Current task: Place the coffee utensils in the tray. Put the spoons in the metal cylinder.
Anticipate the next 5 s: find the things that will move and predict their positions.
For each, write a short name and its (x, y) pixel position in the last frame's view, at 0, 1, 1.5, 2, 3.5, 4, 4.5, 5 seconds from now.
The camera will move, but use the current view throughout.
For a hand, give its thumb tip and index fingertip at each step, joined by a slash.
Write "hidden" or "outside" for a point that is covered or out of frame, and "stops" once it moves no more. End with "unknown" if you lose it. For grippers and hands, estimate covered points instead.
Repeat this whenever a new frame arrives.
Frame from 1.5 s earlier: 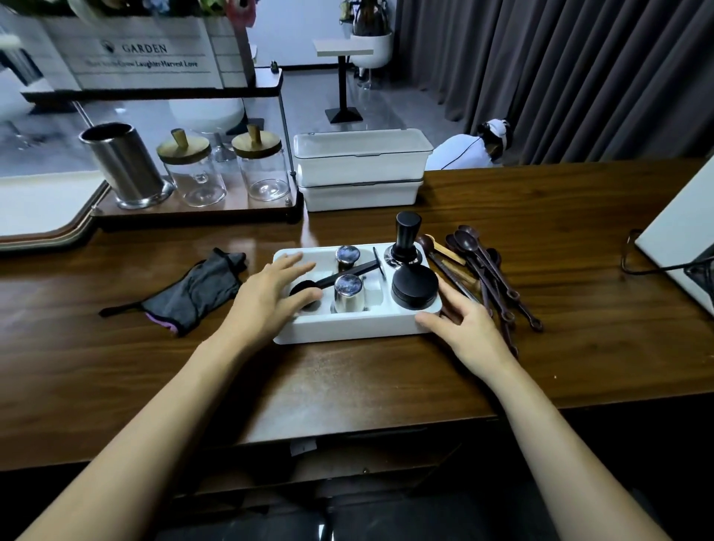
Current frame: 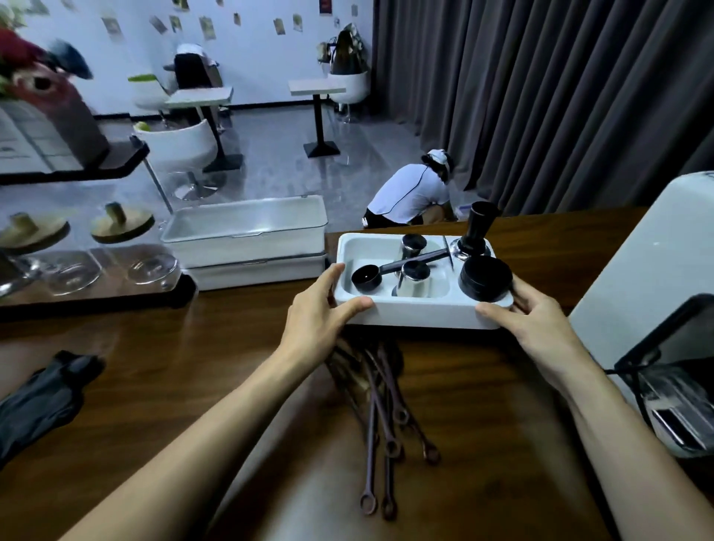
white utensil tray: (422, 288) (400, 258) stops
metal cylinder holder: (11, 271) (11, 271) (11, 271) (11, 271) (11, 271) outside outside (191, 371)
left hand: (371, 296)/(342, 260) (365, 266)/(344, 251) (358, 273)/(338, 243) (248, 347)/(223, 302) outside outside outside (139, 412)/(103, 349)
right hand: (477, 306)/(489, 263) (443, 264)/(452, 232) (438, 266)/(451, 236) (376, 271)/(388, 241) outside outside outside (189, 399)/(229, 330)

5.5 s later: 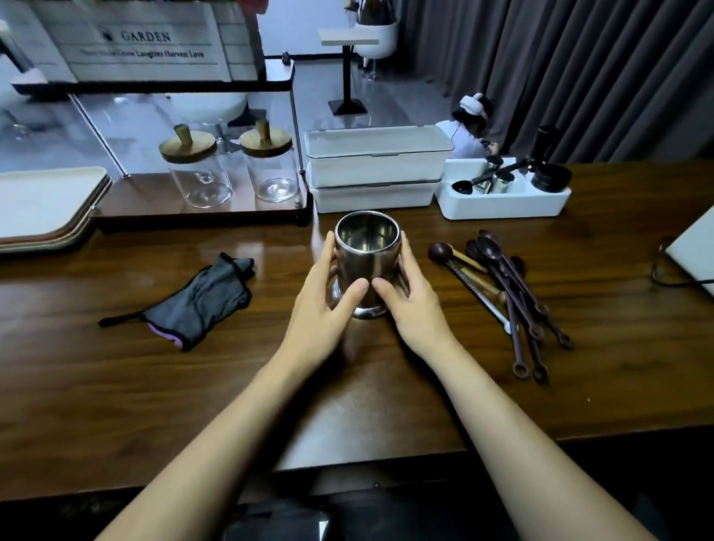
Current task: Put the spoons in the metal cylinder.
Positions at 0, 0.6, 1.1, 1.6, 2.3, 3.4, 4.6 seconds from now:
dark long-handled spoon: (510, 288) (510, 288) (505, 277) (500, 266) (466, 258) (319, 207) (314, 217)
left hand: (364, 281)/(335, 230) (380, 312)/(372, 291) (490, 271)/(497, 242) (515, 271)/(509, 251) (467, 245)/(453, 216) (336, 219)/(319, 184) (349, 278)/(343, 249)
right hand: (375, 281)/(400, 233) (432, 288)/(446, 249) (528, 289)/(525, 258) (534, 300)/(523, 271) (523, 289)/(520, 262) (368, 270)/(402, 214) (393, 277)/(420, 227)

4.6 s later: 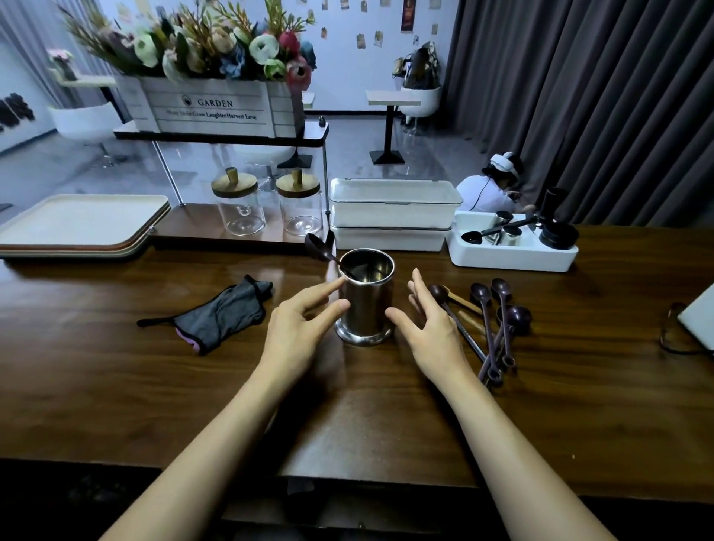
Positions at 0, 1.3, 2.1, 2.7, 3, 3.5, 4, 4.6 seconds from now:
metal cylinder holder: (366, 294) (366, 294) (366, 294) (366, 294) (358, 295) (373, 298) (402, 303) (397, 304)
dark long-handled spoon: (488, 326) (491, 328) (395, 219) (325, 197) (326, 216) (344, 247) (374, 258) (374, 258)
left hand: (346, 306)/(345, 280) (494, 326)/(497, 315) (403, 232)/(398, 209) (339, 220)/(324, 186) (350, 255)/(333, 220) (357, 284)/(356, 260) (384, 309)/(382, 280) (404, 332)/(370, 277)
right hand: (388, 310)/(418, 268) (527, 343)/(517, 318) (446, 311)/(437, 277) (363, 307)/(395, 256) (350, 304)/(388, 254) (364, 307)/(397, 265) (392, 310)/(432, 267) (465, 317)/(455, 299)

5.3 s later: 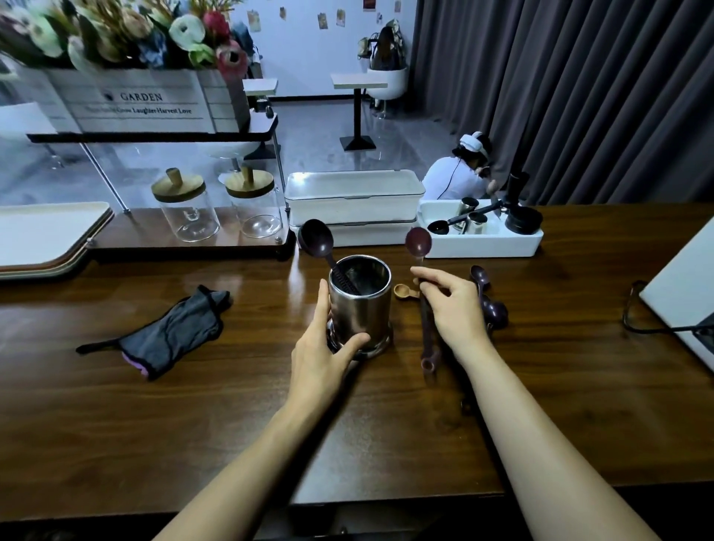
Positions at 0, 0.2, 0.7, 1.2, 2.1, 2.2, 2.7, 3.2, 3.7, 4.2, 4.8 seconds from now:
reddish-brown long-handled spoon: (424, 292) (434, 270) (436, 217) (378, 247) (372, 251) stops
purple long-handled spoon: (481, 284) (481, 284) (481, 284) (481, 284) (479, 312) (476, 307) (448, 242) (409, 240) (396, 248) stops
right hand: (425, 282)/(411, 267) (441, 262)/(434, 243) (453, 213)/(447, 193) (377, 255)/(369, 250) (475, 304)/(475, 284) (476, 302)/(472, 283) (448, 237)/(447, 214) (396, 251)/(397, 243) (381, 280)/(372, 266) (488, 330)/(491, 316) (450, 324)/(459, 301)

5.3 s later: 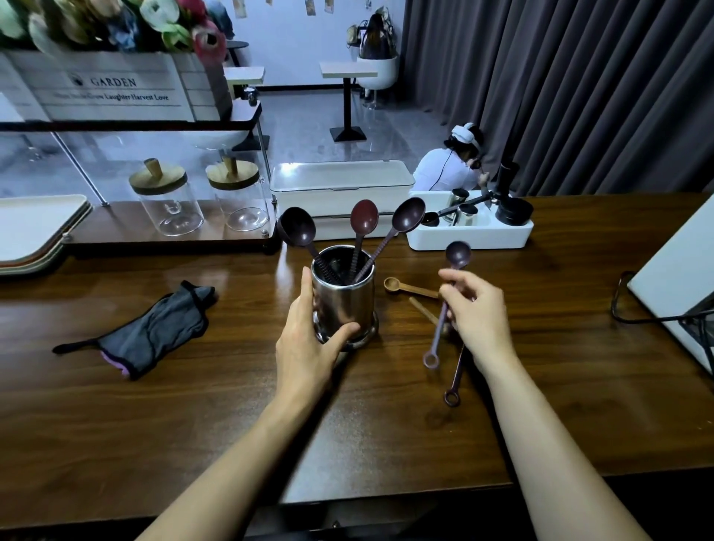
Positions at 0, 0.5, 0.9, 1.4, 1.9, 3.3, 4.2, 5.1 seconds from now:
purple long-handled spoon: (445, 305) (410, 227) (391, 242) (375, 250) stops
glossy dark purple spoon: (462, 358) (462, 358) (462, 358) (462, 358) (462, 358) (454, 283) (377, 255) (107, 155)
left hand: (358, 329)/(303, 268) (359, 328)/(303, 266) (358, 327)/(301, 267) (359, 327)/(302, 267) (358, 327)/(302, 266) (358, 329)/(302, 268) (358, 328)/(300, 266) (323, 307)/(301, 265)
right hand: (448, 286)/(440, 270) (424, 222)/(419, 206) (397, 234)/(391, 225) (374, 252)/(360, 250) (454, 295)/(439, 288) (458, 265)/(453, 245) (360, 266)/(352, 255) (347, 309)/(370, 271)

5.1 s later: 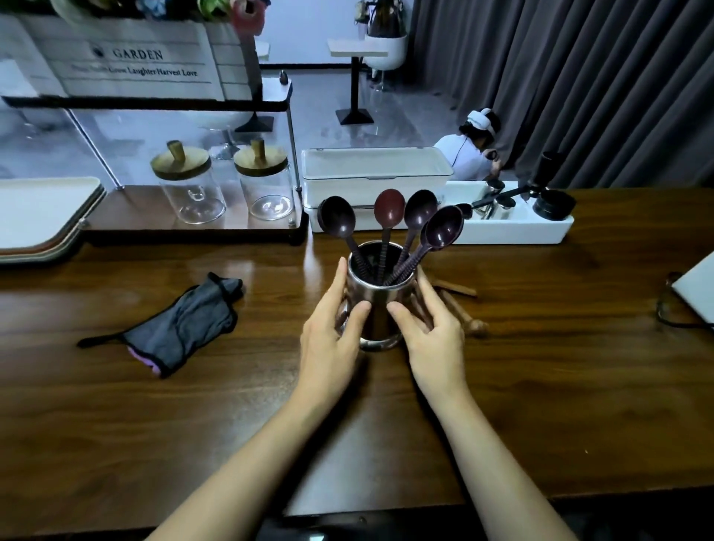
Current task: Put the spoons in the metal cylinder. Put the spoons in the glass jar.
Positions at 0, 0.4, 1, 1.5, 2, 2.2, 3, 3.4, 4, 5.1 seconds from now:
metal cylinder holder: (380, 293) (311, 286) (106, 233) (103, 190) (122, 180) (126, 178) (115, 180) stops
glass jar with wooden lid: (189, 184) (189, 184) (189, 184) (189, 184) (189, 184) (189, 184) (189, 184) (189, 184) (181, 196) (348, 319)
left hand: (365, 306)/(342, 261) (295, 303)/(259, 255) (63, 235)/(22, 190) (55, 186)/(31, 148) (89, 196)/(64, 147) (94, 194)/(70, 144) (64, 196)/(43, 166) (146, 191)/(134, 157) (162, 198)/(156, 165) (356, 340)/(311, 293)
right hand: (392, 309)/(415, 268) (321, 300)/(342, 248) (85, 226)/(108, 183) (73, 184)/(107, 145) (93, 172)/(121, 143) (93, 169)/(125, 139) (110, 189)/(129, 160) (171, 202)/(204, 176) (179, 201)/(180, 169) (359, 338)/(369, 290)

